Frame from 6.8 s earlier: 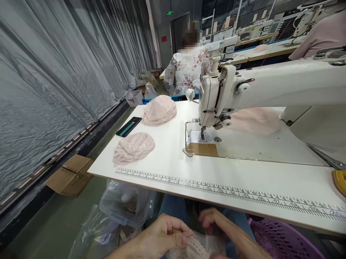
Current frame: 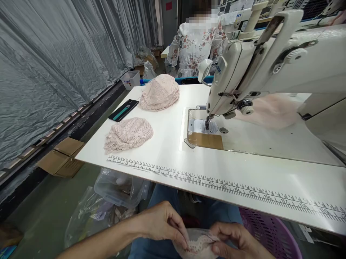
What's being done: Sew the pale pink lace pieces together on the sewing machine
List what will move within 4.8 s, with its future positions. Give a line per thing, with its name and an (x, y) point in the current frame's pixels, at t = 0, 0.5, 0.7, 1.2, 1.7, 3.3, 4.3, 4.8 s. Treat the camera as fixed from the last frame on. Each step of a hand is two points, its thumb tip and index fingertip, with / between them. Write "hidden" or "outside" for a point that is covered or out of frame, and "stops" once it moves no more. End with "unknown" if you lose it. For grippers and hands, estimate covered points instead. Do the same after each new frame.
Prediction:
pale pink lace piece: (199, 244) (204, 251) (202, 252) outside outside (191, 258) (192, 258) outside
left hand: (191, 248)/(192, 244) outside outside outside outside/(189, 258) outside/(186, 258) outside/(189, 257) outside

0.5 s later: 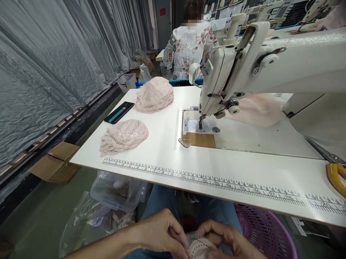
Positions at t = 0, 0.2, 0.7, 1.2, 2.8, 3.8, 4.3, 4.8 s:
pale pink lace piece: (199, 248) (197, 249) outside (189, 258) (188, 255) (188, 255) (188, 258) (183, 255)
left hand: outside/(193, 256) outside/(190, 256) outside outside/(185, 256) outside/(182, 257) outside/(185, 255) outside/(176, 258) outside/(166, 252)

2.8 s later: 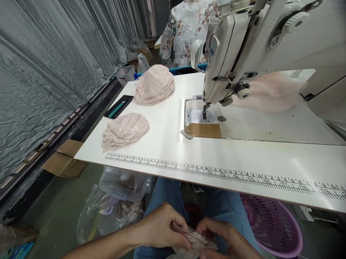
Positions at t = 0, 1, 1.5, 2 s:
left hand: (193, 252)/(188, 245) (194, 250)/(191, 243) outside/(182, 246) (194, 252)/(172, 241)
right hand: (201, 254)/(198, 243) (204, 234)/(209, 245) (201, 250)/(206, 246) (201, 243)/(205, 249)

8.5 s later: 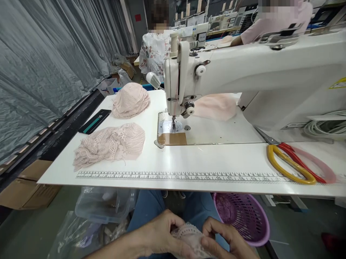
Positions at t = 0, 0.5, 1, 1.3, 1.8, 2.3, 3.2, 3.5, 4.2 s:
pale pink lace piece: (190, 241) (188, 246) (192, 254) (192, 255) (183, 254) (186, 235) (182, 241) (181, 245) (183, 247)
left hand: outside/(185, 249) outside/(175, 248) outside/(177, 255) outside/(174, 254) outside/(177, 257) (198, 242)/(183, 236) (183, 256)/(166, 243) (185, 255)/(168, 242) (175, 258)/(170, 250)

